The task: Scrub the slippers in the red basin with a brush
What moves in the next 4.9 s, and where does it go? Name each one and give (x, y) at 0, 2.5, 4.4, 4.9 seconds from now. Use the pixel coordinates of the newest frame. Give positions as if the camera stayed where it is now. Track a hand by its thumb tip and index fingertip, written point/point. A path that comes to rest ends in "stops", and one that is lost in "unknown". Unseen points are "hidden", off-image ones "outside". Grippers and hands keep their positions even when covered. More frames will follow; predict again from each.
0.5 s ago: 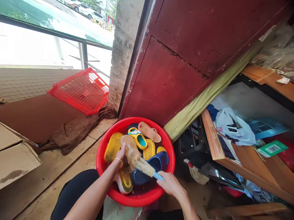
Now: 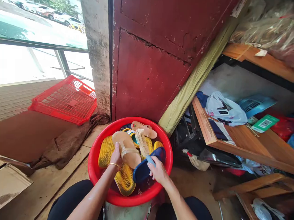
tan slipper with brown tread: hidden (139, 153) (124, 151) hidden
scrub brush with blue handle: (145, 149) (137, 143) (145, 152) (151, 149)
right hand: (149, 163)/(148, 160) (151, 153)/(147, 146) (153, 162)/(151, 162) (152, 166)/(156, 151)

